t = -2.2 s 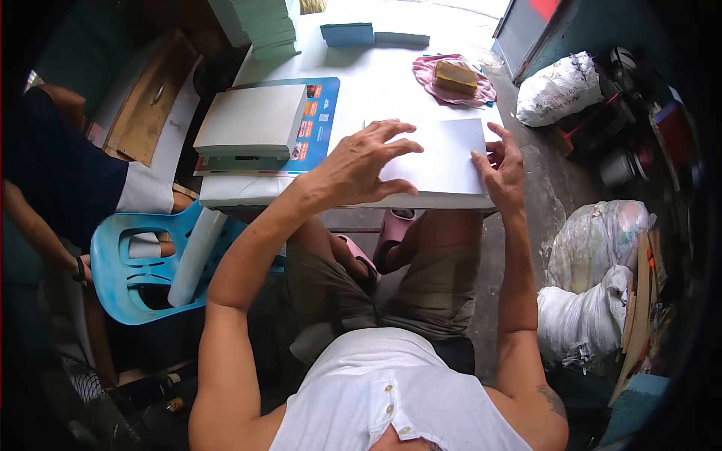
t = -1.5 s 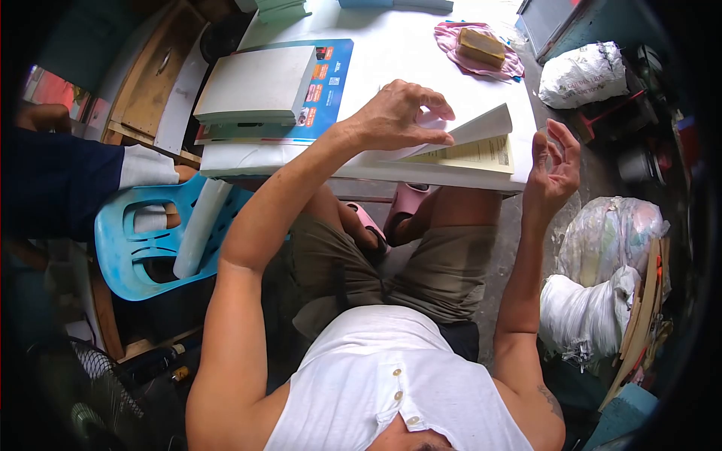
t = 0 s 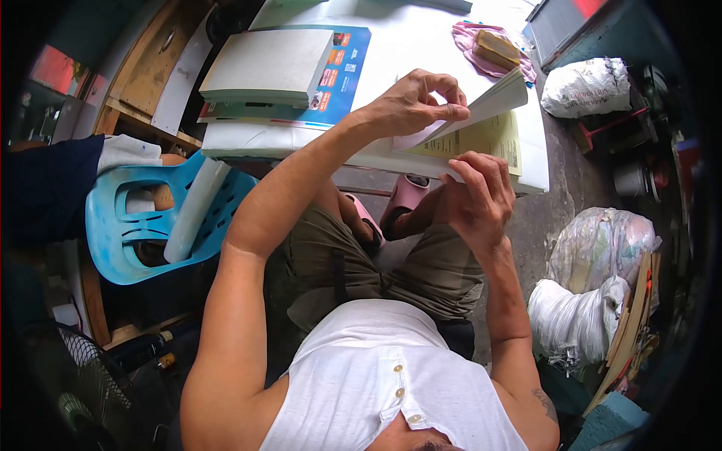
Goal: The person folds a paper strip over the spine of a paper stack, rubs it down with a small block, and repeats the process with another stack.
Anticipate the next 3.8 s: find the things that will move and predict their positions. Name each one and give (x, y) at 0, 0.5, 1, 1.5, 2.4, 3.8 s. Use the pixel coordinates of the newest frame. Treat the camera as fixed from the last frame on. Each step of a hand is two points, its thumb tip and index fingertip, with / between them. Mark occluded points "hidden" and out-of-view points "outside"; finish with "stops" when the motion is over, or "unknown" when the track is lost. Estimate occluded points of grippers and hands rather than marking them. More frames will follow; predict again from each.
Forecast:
white stapled paper stack: (465, 129) (458, 127) (460, 122) (458, 123) (429, 119) (445, 117)
brown paper strip: hidden (435, 145) (424, 174) (407, 214) (467, 236) (486, 141)
left hand: (469, 118)/(458, 116) (466, 111)/(452, 112) (453, 93)/(443, 100) (460, 102)/(445, 101) (396, 176)/(390, 132) (496, 135)/(488, 127)
right hand: (450, 176)/(456, 164) (436, 173)/(442, 157) (429, 151)/(429, 137) (442, 211)/(446, 192) (479, 186)/(473, 149) (503, 143)/(499, 138)

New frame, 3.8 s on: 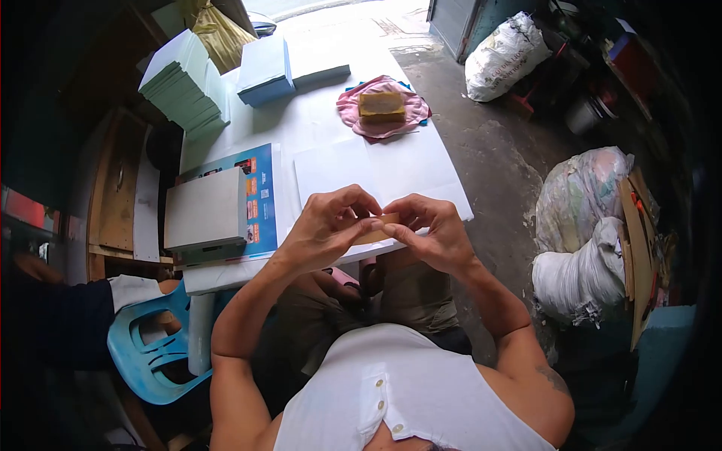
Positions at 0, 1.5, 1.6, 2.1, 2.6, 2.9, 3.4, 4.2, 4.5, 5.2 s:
brown paper strip: (376, 229) (388, 103) (389, 104) (411, 113) (445, 105) (382, 78) (386, 106) (406, 113) (433, 116) (451, 150)
left hand: (379, 223)/(374, 216) (409, 142)/(392, 101) (409, 139)/(392, 101) (410, 134)/(389, 101) (435, 122)/(426, 109) (393, 72)/(386, 69) (394, 125)/(372, 72) (403, 147)/(399, 88) (399, 126)/(384, 72) (355, 94)/(352, 78)
right hand: (391, 224)/(387, 219) (410, 103)/(410, 111) (411, 104)/(412, 112) (450, 123)/(451, 130) (458, 111)/(468, 99) (420, 121)/(416, 114) (416, 107)/(415, 114) (435, 122)/(435, 129) (464, 131)/(465, 136) (499, 175)/(497, 168)

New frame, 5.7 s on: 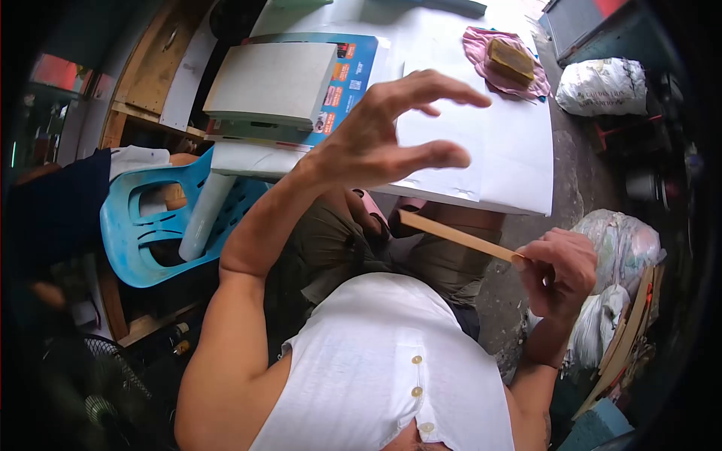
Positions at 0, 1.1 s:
brown paper strip: (459, 237) (433, 203)
left hand: (464, 167)/(482, 104) (385, 189)/(385, 193)
right hand: (517, 256)/(525, 255) (479, 204)/(480, 215)

